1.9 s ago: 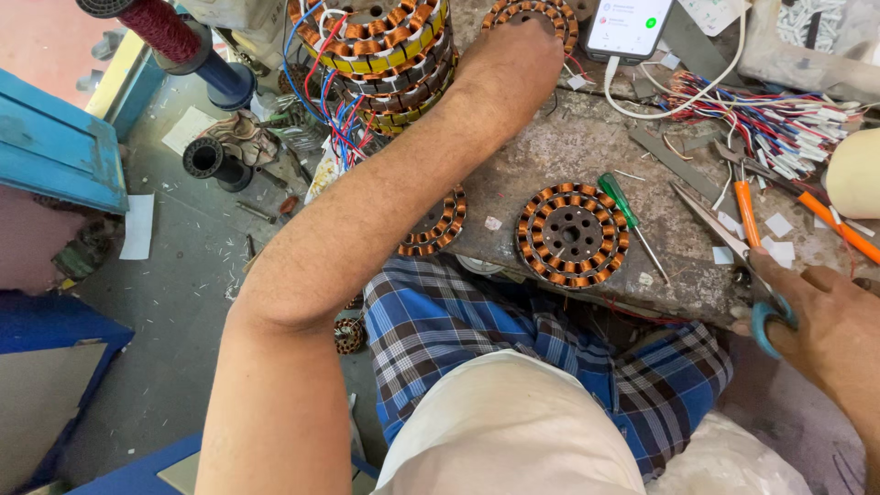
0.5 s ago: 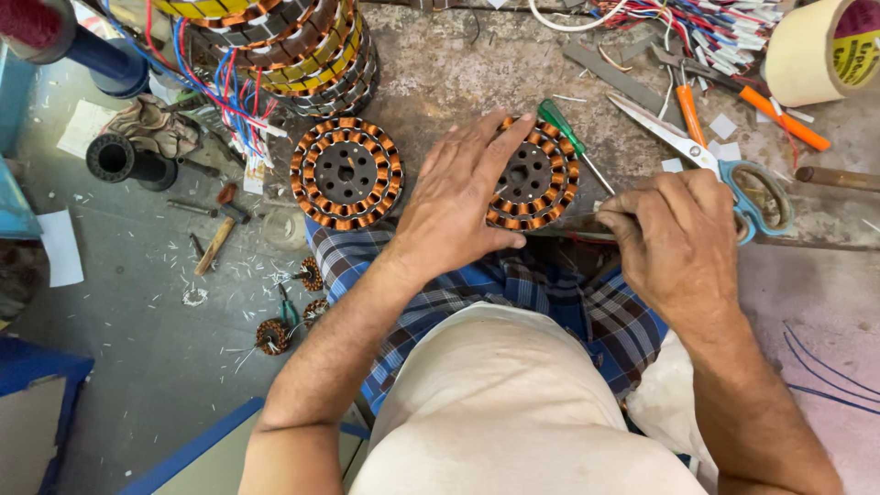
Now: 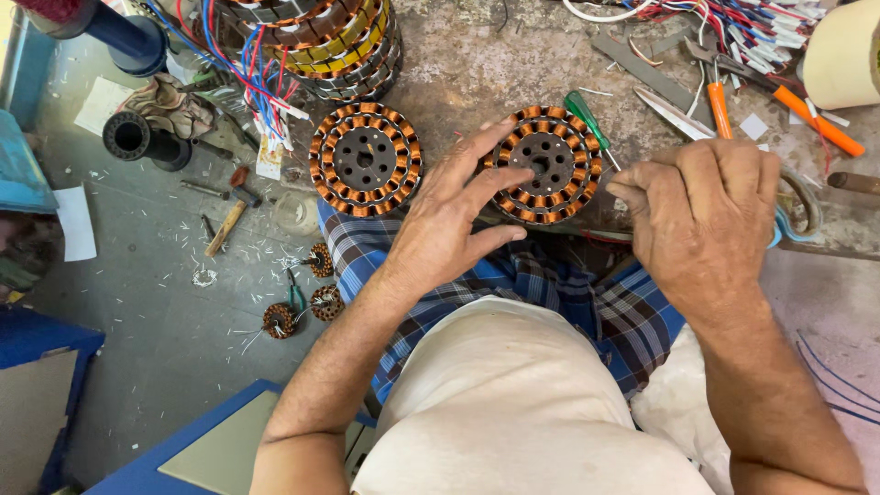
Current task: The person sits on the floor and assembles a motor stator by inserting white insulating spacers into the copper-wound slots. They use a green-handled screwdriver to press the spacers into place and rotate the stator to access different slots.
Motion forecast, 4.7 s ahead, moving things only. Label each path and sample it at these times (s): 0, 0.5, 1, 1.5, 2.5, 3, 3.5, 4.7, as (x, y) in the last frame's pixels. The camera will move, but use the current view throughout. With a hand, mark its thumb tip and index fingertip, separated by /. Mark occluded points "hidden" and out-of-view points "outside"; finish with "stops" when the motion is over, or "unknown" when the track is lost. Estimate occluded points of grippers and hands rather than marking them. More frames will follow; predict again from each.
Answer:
copper-wound stator: (542, 165) (544, 164) (540, 164) (547, 163) (565, 154) (573, 118) (577, 109) (585, 114)
left hand: (520, 240)/(527, 175) (511, 229)/(506, 212) (528, 217)/(527, 192) (461, 208)/(474, 183) (536, 187)/(504, 138) (512, 156)/(518, 80) (523, 145)/(517, 82) (534, 163)/(530, 100)
right hand: (610, 184)/(639, 179) (613, 178)/(645, 169) (605, 169)/(637, 150) (614, 235)/(623, 208) (609, 168)/(642, 140) (637, 101)/(650, 91) (639, 106)/(654, 97) (558, 144)/(572, 140)

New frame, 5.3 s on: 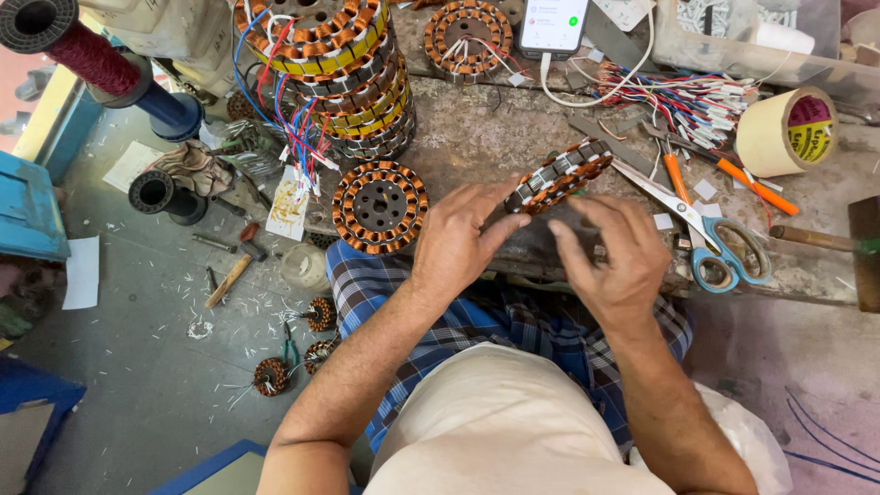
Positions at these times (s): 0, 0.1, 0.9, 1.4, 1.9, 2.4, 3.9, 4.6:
copper-wound stator: (560, 176) (558, 176) (552, 178) (553, 183) (555, 183) (553, 198) (537, 204) (534, 206)
left hand: (526, 223)/(516, 179) (528, 225)/(518, 180) (519, 230)/(521, 186) (531, 233)/(518, 190) (527, 236)/(511, 195) (519, 241)/(508, 201) (480, 253)/(535, 166) (541, 276)/(521, 164)
right hand: (560, 221)/(579, 203) (544, 214)/(562, 196) (525, 223)/(541, 204) (578, 231)/(585, 234) (555, 239)/(559, 237) (602, 206)/(613, 154) (567, 249)/(593, 244) (544, 240)/(592, 179)

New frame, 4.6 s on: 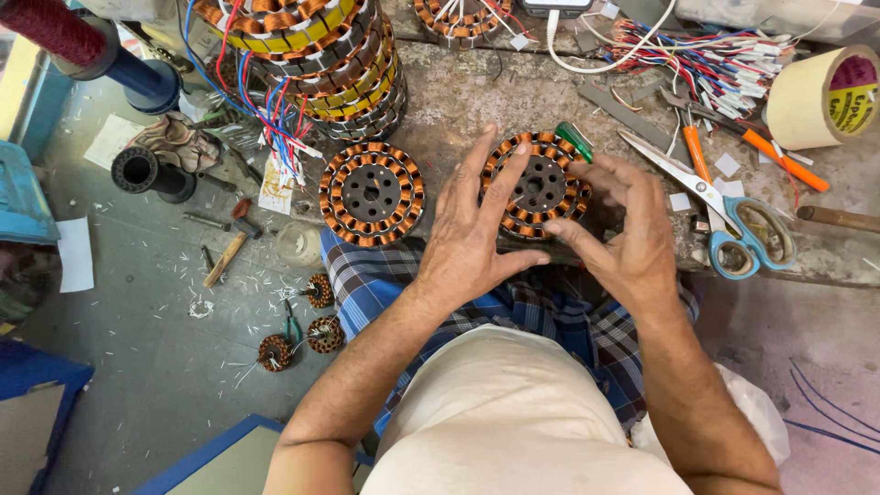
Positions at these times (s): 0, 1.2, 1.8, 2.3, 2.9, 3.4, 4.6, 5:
left hand: (546, 265)/(522, 146) (508, 148)/(502, 142) (511, 346)/(514, 324) (523, 379)/(521, 377) (508, 432)/(504, 424) (525, 424)/(521, 412) (446, 234)/(446, 227) (465, 218)/(463, 208)
right hand: (549, 226)/(601, 158) (675, 241)/(702, 226) (641, 270)/(658, 258) (631, 282)/(648, 267) (623, 286)/(633, 273) (633, 257)/(642, 249) (572, 241)/(613, 174) (531, 256)/(581, 126)

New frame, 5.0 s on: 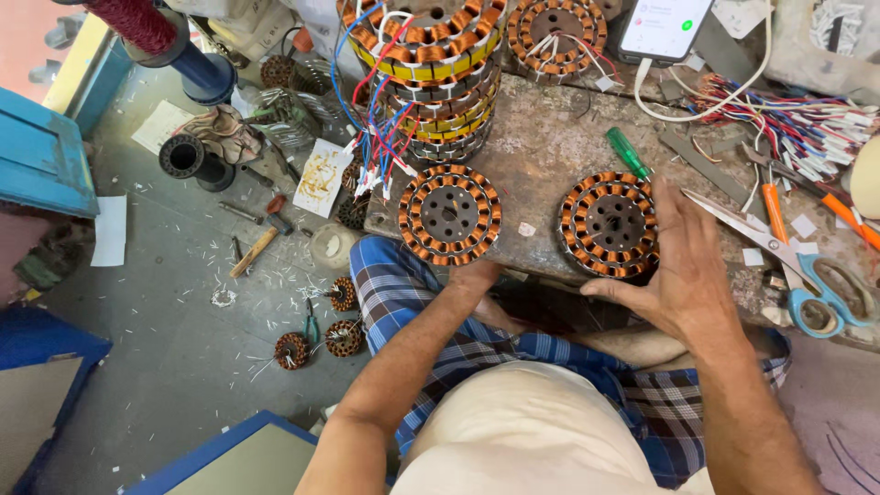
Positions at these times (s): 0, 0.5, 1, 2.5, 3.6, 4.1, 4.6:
copper-wound stator: (612, 224) (581, 155) (541, 132) stops
copper-wound stator: (450, 213) (450, 213) (450, 213) (558, 256) (630, 233) stops
left hand: (503, 247)/(502, 236) (495, 276)/(484, 266) (454, 280)/(372, 226) (570, 320)/(521, 176) (613, 248)/(623, 228) (602, 315)/(617, 298) (575, 283)/(581, 240)
right hand: (590, 296)/(662, 176) (556, 215)/(601, 116) (597, 214)/(650, 117) (608, 328)/(635, 280) (651, 284)/(677, 254) (671, 270)/(690, 241) (670, 274)/(688, 245)

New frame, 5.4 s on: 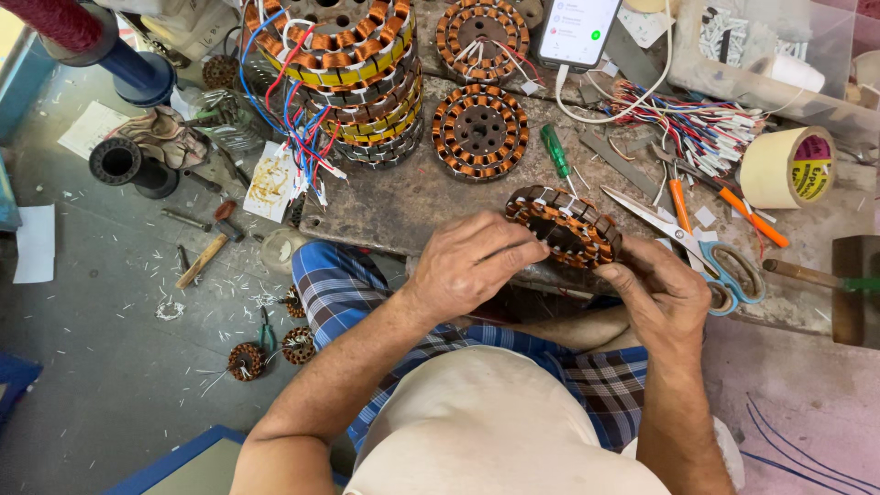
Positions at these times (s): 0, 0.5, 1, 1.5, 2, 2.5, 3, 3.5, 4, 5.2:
copper-wound stator: (562, 227) (567, 220) (563, 221) (573, 214) (551, 231) (516, 258) (529, 250) (564, 242) (575, 243) (575, 212)
left hand: (521, 262)/(543, 246) (498, 266)/(506, 255) (449, 263)/(443, 258) (438, 256)/(434, 250) (455, 242)/(429, 185) (522, 322)/(497, 197) (537, 313)/(522, 193) (568, 302)/(591, 176) (578, 298)/(611, 177) (566, 255)/(578, 161)
right hand: (604, 268)/(618, 239) (611, 264)/(624, 234) (608, 263)/(623, 234) (608, 261)/(625, 229) (574, 285)/(600, 254) (547, 306)/(567, 268) (559, 287)/(560, 262) (582, 265)/(592, 219) (594, 265)/(610, 204) (779, 261)/(801, 250)

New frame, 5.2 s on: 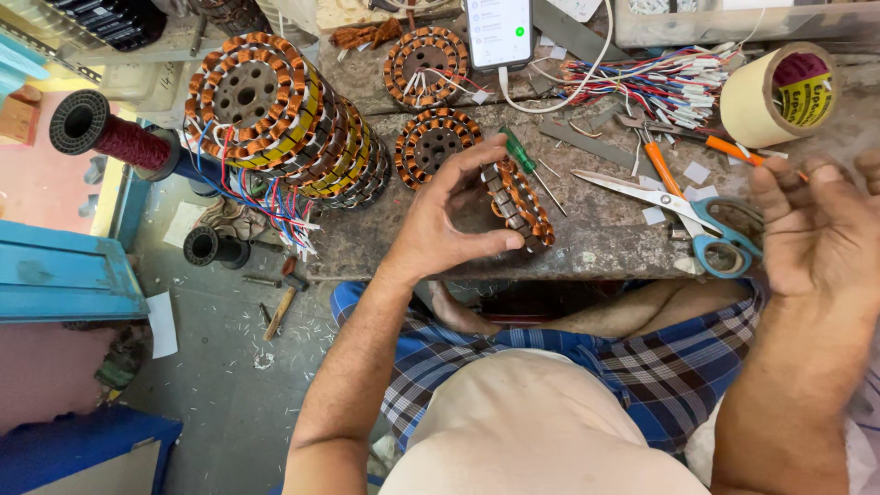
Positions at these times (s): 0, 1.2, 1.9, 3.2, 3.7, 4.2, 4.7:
copper-wound stator: (517, 201) (539, 190) (535, 184) (534, 180) (522, 173) (534, 172) (539, 174)
left hand: (520, 245)/(504, 151) (540, 241)/(504, 144) (490, 215)/(500, 172) (502, 220)/(506, 171) (509, 215)/(494, 164) (520, 224)/(511, 176) (530, 232)/(520, 179)
right hand: (822, 183)/(852, 162) (580, 219)/(591, 199) (539, 219)/(558, 203) (547, 196)/(557, 192) (537, 221)/(540, 195) (534, 223)/(539, 191) (550, 214)/(546, 197)

